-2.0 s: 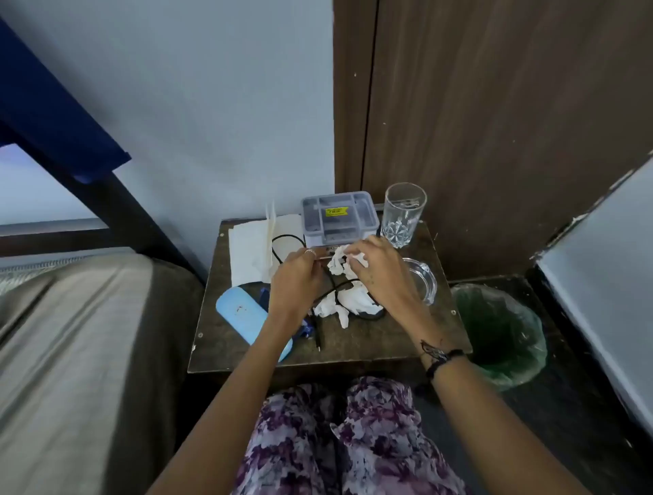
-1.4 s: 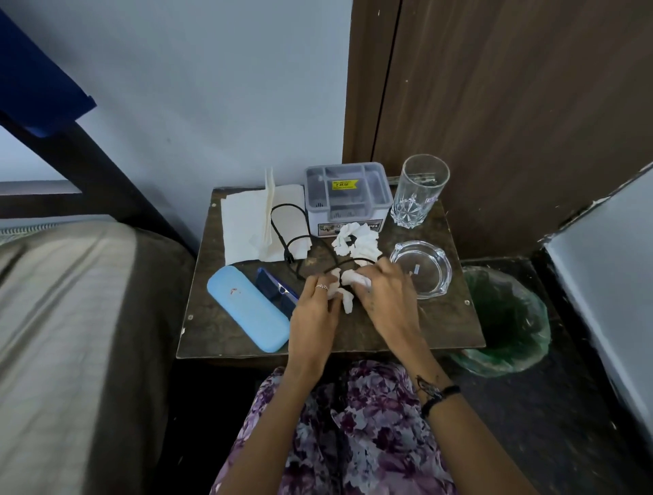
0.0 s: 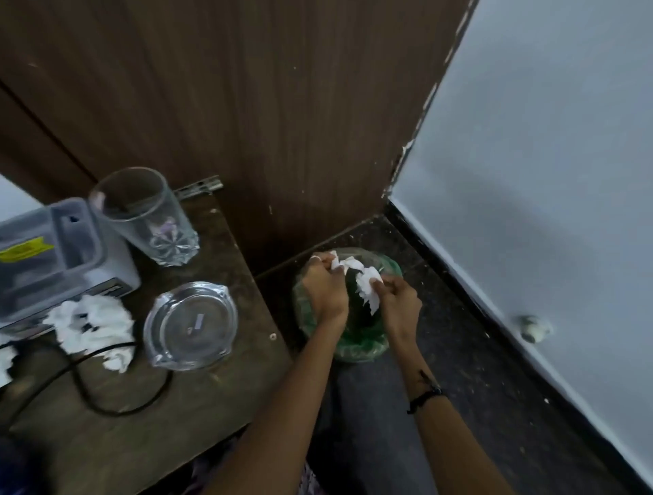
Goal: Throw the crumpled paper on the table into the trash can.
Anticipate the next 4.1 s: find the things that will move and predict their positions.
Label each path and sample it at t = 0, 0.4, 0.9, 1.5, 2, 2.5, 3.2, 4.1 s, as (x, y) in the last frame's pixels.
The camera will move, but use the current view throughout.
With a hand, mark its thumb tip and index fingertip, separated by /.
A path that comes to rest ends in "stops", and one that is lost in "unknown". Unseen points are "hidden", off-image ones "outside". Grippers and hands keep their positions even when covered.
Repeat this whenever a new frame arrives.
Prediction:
crumpled white paper: (362, 278) (358, 305) (344, 318) stops
crumpled white paper: (94, 327) (94, 327) (94, 327) (94, 327) (96, 327) (27, 305) (309, 270) (353, 308)
left hand: (339, 265)/(336, 261) (348, 293)/(342, 278) (286, 295)/(294, 287) outside (66, 342)/(60, 325) outside (262, 285)/(258, 285) (343, 291)/(345, 283)
right hand: (375, 277)/(374, 278) (364, 288)/(360, 298) (315, 281)/(305, 282) (55, 339)/(64, 341) (105, 312)/(112, 306) (80, 289)/(88, 283) (340, 269)/(336, 287) (382, 287)/(374, 286)

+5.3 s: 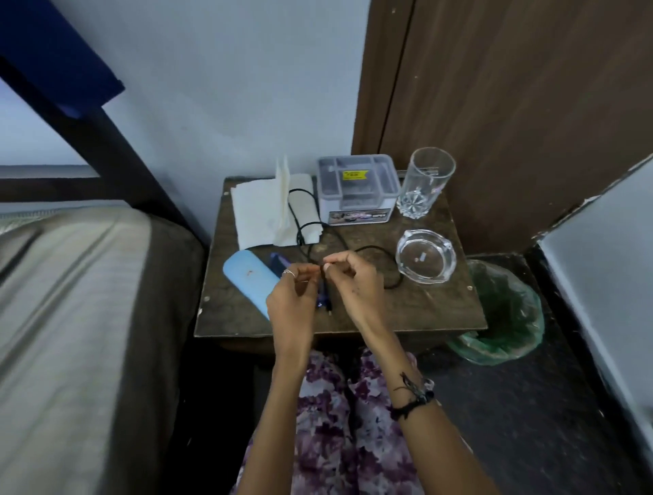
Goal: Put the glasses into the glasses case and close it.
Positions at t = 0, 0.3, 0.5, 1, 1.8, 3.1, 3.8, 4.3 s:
light blue glasses case: (252, 279) (252, 279) (262, 283) (277, 269) (341, 265) (324, 254) (276, 250) (277, 255)
blue-framed sunglasses: (283, 267) (283, 267) (283, 267) (283, 267) (283, 267) hidden (313, 296) (359, 257)
left hand: (310, 277)/(318, 268) (255, 288)/(255, 280) (243, 298)/(245, 291) (262, 280)/(267, 270) (353, 274)/(335, 256) (317, 278)/(308, 247) (271, 269)/(261, 246) (272, 271)/(263, 249)
right hand: (327, 265)/(322, 261) (276, 291)/(278, 274) (259, 305)/(273, 269) (277, 295)/(283, 252) (355, 279)/(350, 240) (349, 195)/(341, 197) (310, 283)/(315, 278) (369, 257)/(368, 255)

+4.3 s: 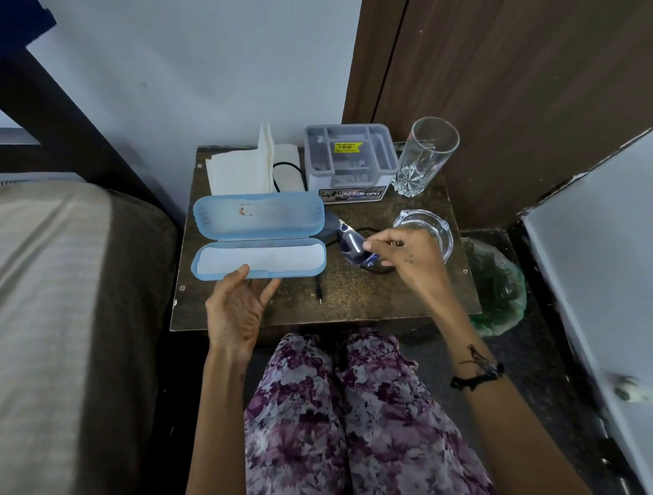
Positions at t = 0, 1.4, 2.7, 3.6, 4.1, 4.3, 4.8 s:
light blue glasses case: (259, 240) (335, 243) (333, 240) (343, 232) (301, 261) (260, 272) (240, 256)
blue-framed sunglasses: (349, 241) (331, 259) hidden hidden hidden hidden hidden
left hand: (255, 263)/(242, 235) (337, 283)/(321, 247) (324, 267)/(267, 214) (311, 249)/(302, 217) (262, 280)/(255, 256) (217, 289)/(213, 264) (212, 262)/(203, 234)
right hand: (362, 242)/(361, 240) (367, 243)/(358, 241) (369, 259)/(373, 216) (375, 245)/(377, 209) (331, 281)/(330, 232) (289, 296)/(292, 257) (268, 284)/(273, 251)

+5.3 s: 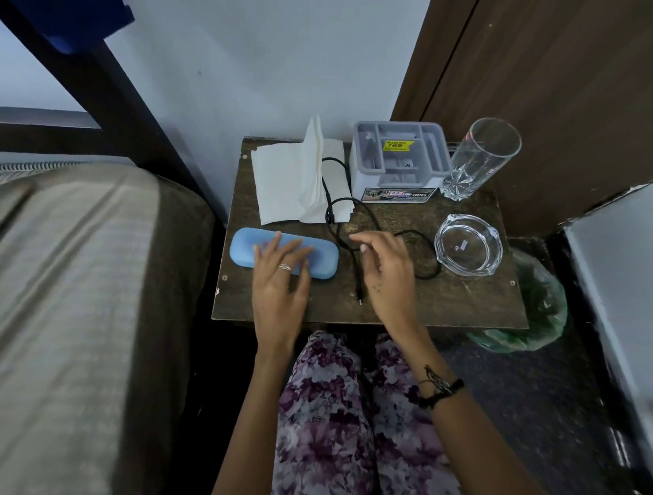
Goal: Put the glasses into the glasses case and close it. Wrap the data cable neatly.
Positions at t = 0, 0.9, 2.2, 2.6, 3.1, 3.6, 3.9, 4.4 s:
black data cable: (359, 223) (359, 223) (376, 234) (373, 233) (376, 230) (400, 225) (411, 228) (433, 235)
left hand: (305, 259)/(310, 248) (355, 261)/(342, 266) (332, 252)/(335, 249) (335, 253)/(332, 248) (340, 250)/(338, 241) (335, 257)/(339, 246) (327, 244)/(341, 225) (387, 227)/(403, 225)
right hand: (364, 247)/(353, 234) (381, 260)/(378, 237) (346, 256)/(347, 255) (339, 243)/(334, 248) (350, 230)/(346, 228) (387, 207)/(385, 202) (411, 202)/(408, 200) (416, 186)/(424, 181)

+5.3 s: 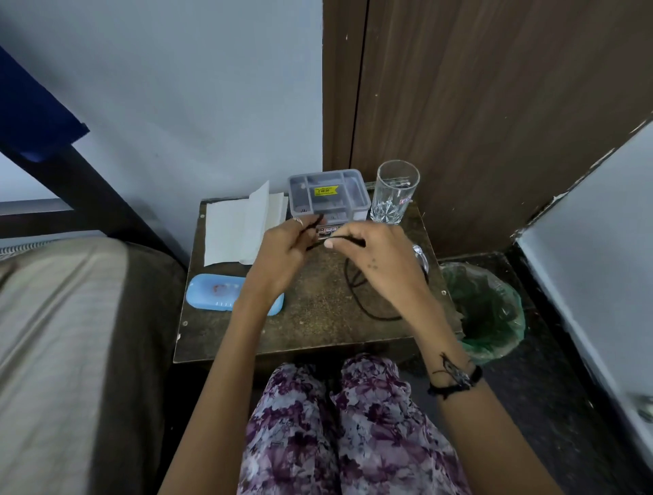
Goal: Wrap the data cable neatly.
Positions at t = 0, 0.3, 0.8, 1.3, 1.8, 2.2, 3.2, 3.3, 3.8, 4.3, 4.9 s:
black data cable: (342, 255) (333, 255) (324, 245) (321, 245) (334, 229) (318, 219) (324, 210) (327, 218) (340, 234) (319, 215) (334, 236)
left hand: (310, 228)/(320, 215) (315, 222)/(330, 243) (319, 211)/(327, 195) (331, 212)/(339, 242) (306, 190)/(337, 203) (300, 189)/(319, 178) (319, 204)/(326, 213) (320, 211)/(328, 227) (346, 243)/(355, 275) (310, 191)/(338, 181) (335, 223)/(352, 253)
right hand: (326, 238)/(326, 236) (338, 222)/(322, 199) (329, 246)/(323, 244) (338, 230)/(327, 205) (342, 244)/(342, 201) (336, 239)/(321, 211) (352, 208)/(360, 220) (357, 203)/(365, 215) (357, 191)/(374, 220) (333, 240)/(331, 258) (352, 203)/(350, 204)

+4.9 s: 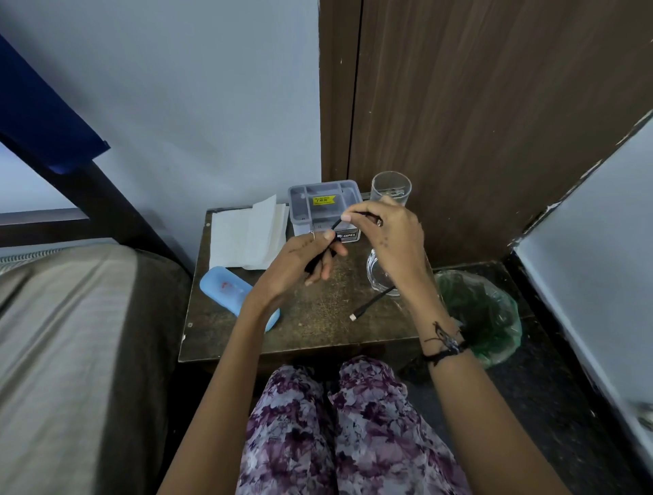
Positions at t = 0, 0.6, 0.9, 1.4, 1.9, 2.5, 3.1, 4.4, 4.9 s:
black data cable: (329, 240) (306, 222) (300, 228) (330, 256) (343, 266) (334, 272) (334, 284) (317, 275) (318, 271)
left hand: (329, 228)/(346, 255) (322, 225)/(329, 218) (315, 233)/(313, 245) (347, 267)/(342, 286) (333, 239)/(346, 271) (308, 244)/(332, 266) (324, 250)/(330, 276) (296, 247)/(306, 275) (296, 246)/(312, 276)
right hand: (345, 209)/(344, 210) (316, 266)/(305, 260) (331, 262)/(317, 257) (343, 227)/(331, 233) (341, 241)/(340, 233) (350, 255)/(341, 248) (338, 281)/(335, 271) (350, 265)/(353, 257) (346, 269)/(339, 266)

